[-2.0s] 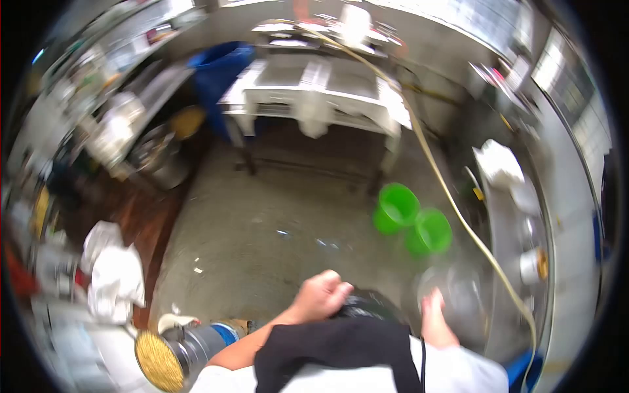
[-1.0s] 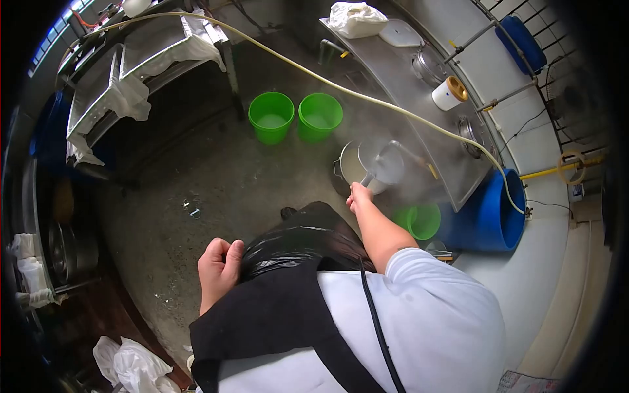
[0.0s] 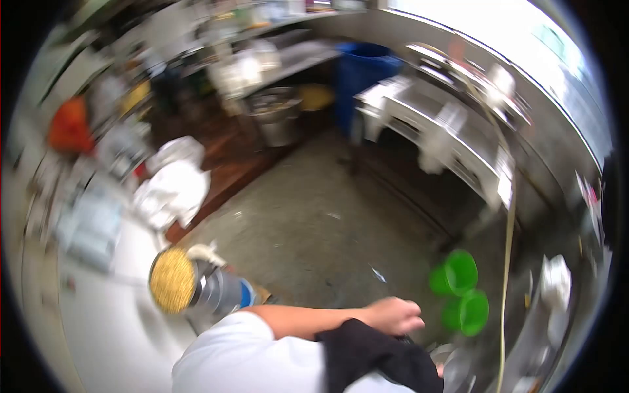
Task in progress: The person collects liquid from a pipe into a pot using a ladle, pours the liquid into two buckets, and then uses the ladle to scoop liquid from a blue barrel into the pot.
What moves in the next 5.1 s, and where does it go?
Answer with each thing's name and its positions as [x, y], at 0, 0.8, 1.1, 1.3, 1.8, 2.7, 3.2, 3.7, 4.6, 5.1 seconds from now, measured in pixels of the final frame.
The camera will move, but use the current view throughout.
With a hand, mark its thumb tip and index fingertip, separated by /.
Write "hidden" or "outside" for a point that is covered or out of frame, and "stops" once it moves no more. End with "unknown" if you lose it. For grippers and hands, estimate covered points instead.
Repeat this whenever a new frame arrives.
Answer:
left hand: [423, 320]/[411, 318] [413, 313]/[398, 314] [413, 315]/[399, 315] [413, 315]/[399, 316] [412, 315]/[397, 316] [408, 318]/[395, 319] [405, 318]/[392, 318] unknown
right hand: [440, 360]/[435, 360] [444, 340]/[439, 342] [445, 344]/[440, 346] [445, 348]/[440, 350] [447, 356]/[442, 358] [446, 350]/[441, 352] [445, 350]/[440, 353] [445, 354]/[440, 357] stops

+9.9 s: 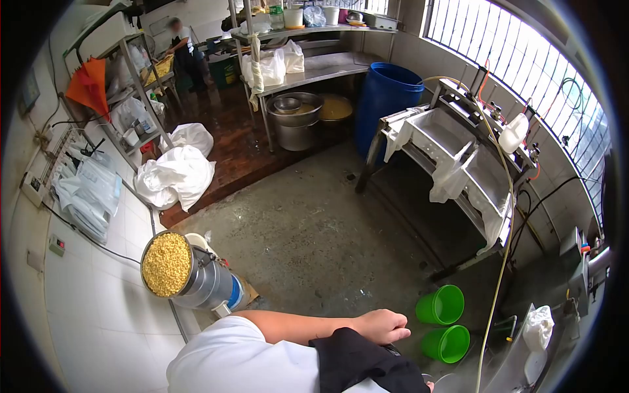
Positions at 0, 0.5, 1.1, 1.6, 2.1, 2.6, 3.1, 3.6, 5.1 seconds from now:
long-handled metal strainer ladle: [447, 384] [444, 389] [446, 389] [445, 389] outside [454, 392] outside outside outside
left hand: [408, 331]/[394, 330] [409, 333]/[394, 333] [408, 335]/[394, 335] [407, 334]/[394, 333] [406, 330]/[395, 330] [404, 339]/[393, 338] [417, 362]/[406, 361] outside [432, 383]/[422, 378]
right hand: [425, 380]/[422, 383] [424, 386]/[422, 387] [427, 384]/[424, 386] [426, 384]/[423, 386] [431, 384]/[426, 387] [432, 392]/outside outside outside outside

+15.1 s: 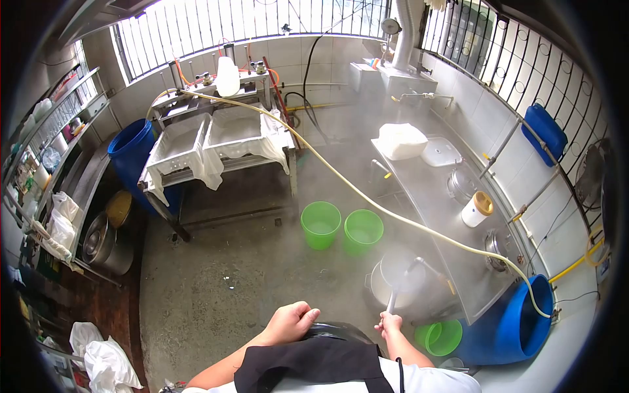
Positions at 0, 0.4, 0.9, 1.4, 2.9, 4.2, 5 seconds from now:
long-handled metal strainer ladle: [402, 274] [402, 277] [402, 278] [404, 275] [416, 265] [412, 267] hidden

